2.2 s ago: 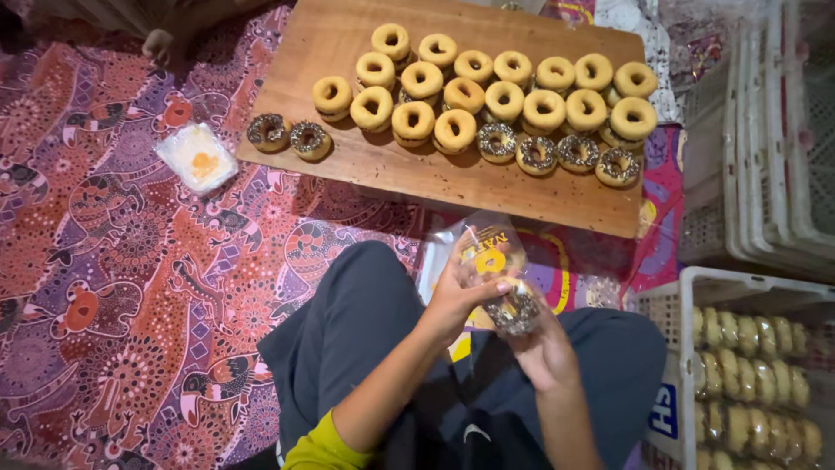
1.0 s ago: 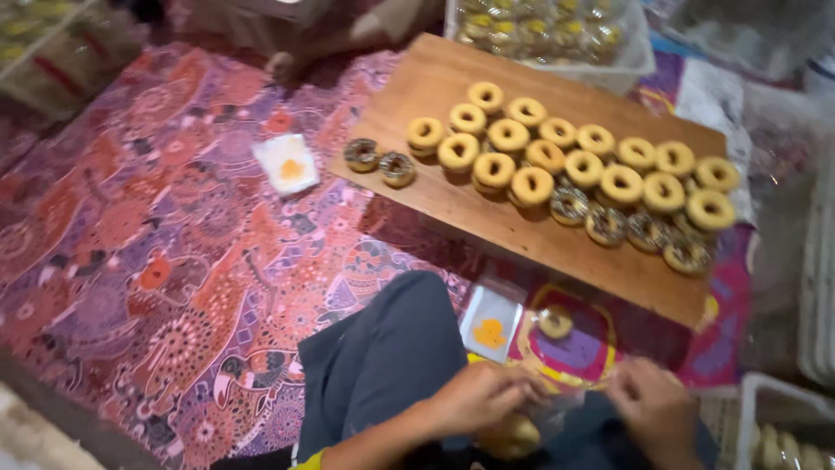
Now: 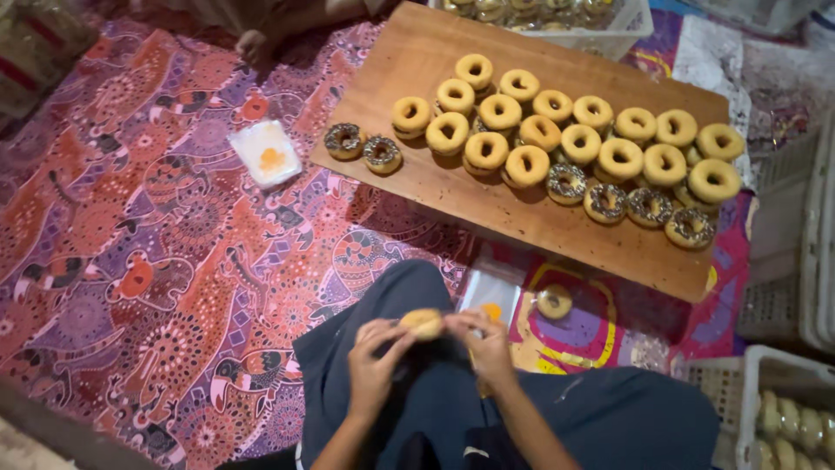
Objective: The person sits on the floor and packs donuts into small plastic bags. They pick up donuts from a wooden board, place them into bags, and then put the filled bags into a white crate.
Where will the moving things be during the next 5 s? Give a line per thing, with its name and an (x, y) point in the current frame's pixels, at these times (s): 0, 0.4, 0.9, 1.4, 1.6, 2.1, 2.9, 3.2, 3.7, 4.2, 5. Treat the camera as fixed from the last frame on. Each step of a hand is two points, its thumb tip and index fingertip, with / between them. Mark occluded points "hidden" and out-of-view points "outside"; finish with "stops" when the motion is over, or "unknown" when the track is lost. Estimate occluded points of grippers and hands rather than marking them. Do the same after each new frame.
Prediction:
bagged sprinkle donut: (421, 324) (426, 353) (571, 303) (569, 292) stops
chocolate sprinkle donut: (690, 228) (690, 228) (690, 228) (690, 228) (690, 228) (706, 225) (531, 300) (519, 339) (514, 416) (484, 436) (434, 326)
clear plastic bag with yellow logo: hidden hidden hidden (502, 282) (494, 298) (504, 267) (532, 298) (517, 339) (515, 412) (485, 437) (434, 331)
left hand: (407, 338)/(406, 331) (403, 367)/(404, 356) (485, 306)/(489, 272) (486, 280)/(477, 235) (471, 264)/(476, 259) (489, 239)/(513, 245) (529, 284)/(528, 274) (520, 324)/(517, 306) (519, 377)/(524, 382) (515, 412)/(520, 410) (408, 356)/(406, 351)
right hand: (451, 327)/(448, 322) (444, 355)/(448, 352) (559, 295)/(570, 285) (493, 277)/(494, 274) (500, 325)/(496, 296) (669, 240)/(764, 211) (543, 323)/(593, 284) (547, 333)/(545, 322) (540, 375)/(547, 369) (508, 442)/(494, 383) (452, 353)/(450, 345)

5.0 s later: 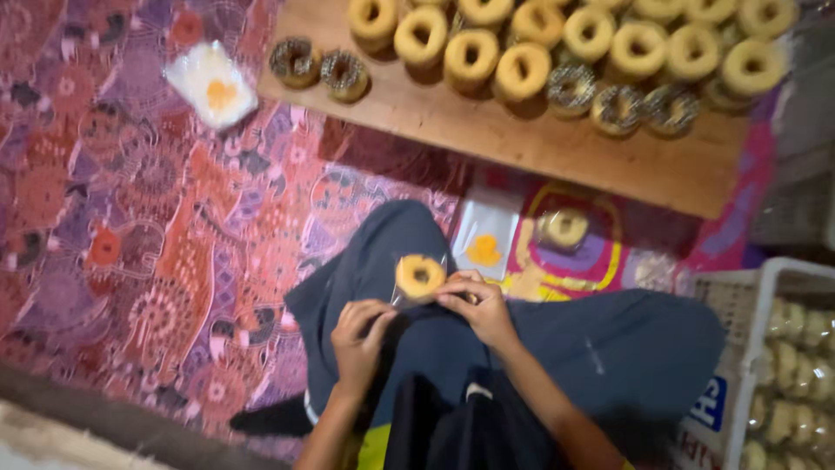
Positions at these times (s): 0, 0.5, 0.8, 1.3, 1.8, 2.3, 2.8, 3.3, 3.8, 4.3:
chocolate sprinkle donut: (419, 275) (417, 289) (528, 259) (578, 260) outside outside outside hidden hidden hidden
clear plastic bag with yellow logo: (419, 281) (417, 294) (527, 263) (578, 260) outside outside outside hidden hidden hidden
left hand: (393, 311)/(390, 307) (399, 297)/(396, 299) (506, 260)/(504, 245) (548, 262)/(555, 245) (454, 242)/(465, 227) (413, 231)/(425, 216) (406, 237)/(417, 224) (456, 250)/(454, 232) (459, 253)/(461, 205) (444, 202)/(452, 191)
right hand: (440, 301)/(438, 292) (445, 294)/(440, 296) (539, 267)/(538, 262) (588, 280)/(599, 252) outside outside outside (726, 394)/(727, 386) (461, 227)/(462, 218) (478, 269)/(483, 227)

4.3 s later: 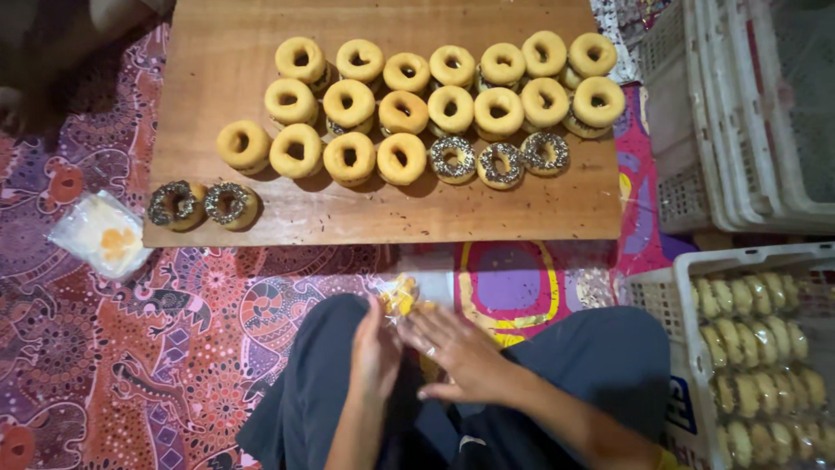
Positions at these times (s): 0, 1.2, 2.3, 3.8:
chocolate sprinkle donut: (544, 154) (476, 316) (447, 456) (410, 330)
clear plastic bag with yellow logo: (404, 307) (462, 306) (472, 445) (413, 330)
left hand: (374, 301)/(381, 283) (461, 320)/(447, 295) (450, 460)/(464, 450) (381, 379)/(374, 355)
right hand: (426, 363)/(418, 318) (494, 357)/(533, 309) (572, 379)/(579, 340) (428, 329)/(430, 311)

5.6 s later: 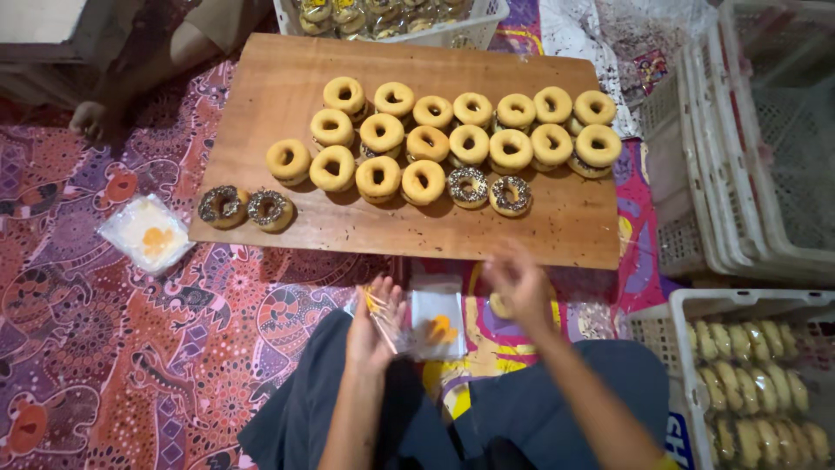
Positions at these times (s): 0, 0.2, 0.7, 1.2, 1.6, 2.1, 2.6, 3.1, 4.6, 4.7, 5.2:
chocolate sprinkle donut: (510, 196) (506, 192) (462, 314) (482, 326) (465, 380) (434, 425) outside outside (438, 354) (490, 313) (512, 311)
clear plastic bag with yellow logo: (388, 320) (393, 298) (439, 318) (456, 341) (453, 379) (449, 423) (457, 461) outside (438, 357) (490, 316) (512, 311)
left hand: (361, 287)/(384, 277) (373, 276)/(396, 268) (423, 304)/(425, 285) (451, 315)/(456, 305) (442, 353)/(457, 348) (423, 412)/(445, 410) (439, 451)/(456, 441) outside/(458, 459) (395, 417)/(385, 385) (415, 381)/(402, 354) (426, 352)/(418, 303)
right hand: (476, 277)/(492, 250) (488, 216)/(544, 164) (467, 359)/(527, 291) (488, 353)/(513, 324) (485, 355)/(480, 336) (516, 393)/(511, 382) (504, 417)/(503, 409) (486, 432)/(494, 429) (458, 355)/(463, 340) (495, 320)/(508, 310) (418, 316)/(422, 308)

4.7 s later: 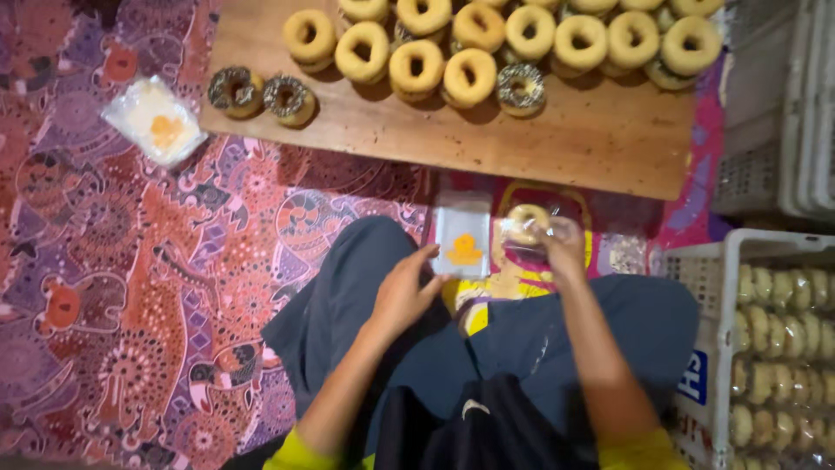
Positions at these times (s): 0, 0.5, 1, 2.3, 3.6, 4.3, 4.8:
chocolate sprinkle donut: (526, 223) (550, 223) (550, 223) (550, 223) (550, 223) (550, 223) (621, 275)
chocolate sprinkle donut: (521, 89) (521, 89) (521, 89) (494, 256) (487, 374) (386, 292) (548, 227)
clear plastic bag with yellow logo: (526, 226) (550, 223) (550, 223) (550, 223) (550, 223) (550, 223) (621, 275)
clear plastic bag with yellow logo: hidden hidden (422, 240) (489, 250) (487, 370) (391, 294) (550, 227)
left hand: (444, 280)/(432, 253) (451, 257)/(447, 207) (392, 212)/(417, 206) (483, 251)/(458, 223) (451, 318)/(484, 311) (363, 314)/(364, 302) (537, 229)/(526, 214)
right hand: (531, 230)/(545, 221) (447, 220)/(452, 213) (470, 254)/(466, 225) (532, 303)/(549, 281) (479, 361)/(473, 338) (435, 302)/(443, 311) (560, 223)/(564, 217)

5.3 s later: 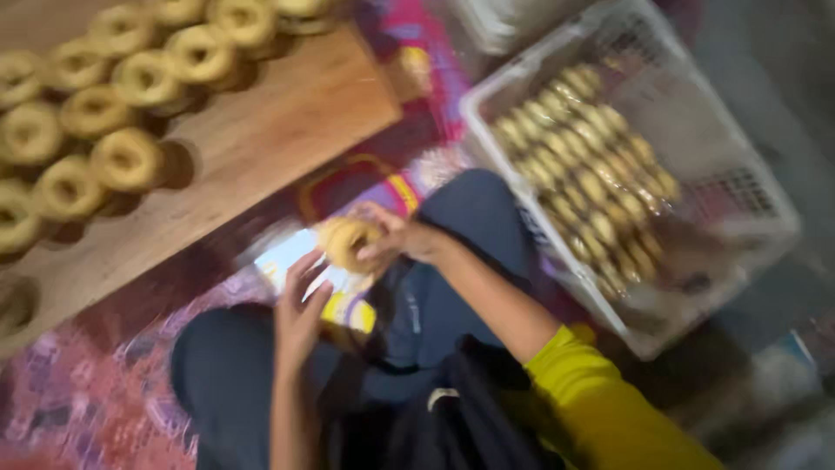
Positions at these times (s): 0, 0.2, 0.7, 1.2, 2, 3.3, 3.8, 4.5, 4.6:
chocolate sprinkle donut: hidden (512, 239) (675, 210) hidden hidden hidden hidden hidden hidden
chocolate sprinkle donut: (476, 221) (517, 218) (689, 201) hidden hidden hidden hidden hidden hidden
chocolate sprinkle donut: (350, 243) (509, 201) (689, 192) hidden hidden hidden hidden hidden hidden
pair of chocolate sprinkle donuts: outside outside outside outside outside outside outside (211, 164) (216, 140)
clear plastic bag with yellow logo: (476, 221) (517, 218) (689, 201) hidden hidden hidden hidden hidden hidden
clear plastic bag with yellow logo: (350, 243) (509, 201) (689, 192) hidden hidden hidden hidden hidden hidden
clear plastic bag with yellow logo: hidden hidden hidden hidden (281, 270) (96, 410) (130, 452) (130, 402) (120, 392)
left hand: (328, 290)/(316, 260) (312, 325)/(301, 293) (237, 356)/(228, 333) (231, 269)/(223, 261) (277, 279)/(260, 267) (55, 430)/(58, 398) outside/(101, 440) (100, 427)/(114, 389) (88, 414)/(106, 372)
right hand: (373, 257)/(358, 213) (513, 255)/(549, 178) (660, 215)/(708, 164) (612, 195)/(645, 166) (314, 292)/(287, 241) (105, 393)/(79, 380) outside (204, 208)/(145, 126) (212, 180)/(154, 84)

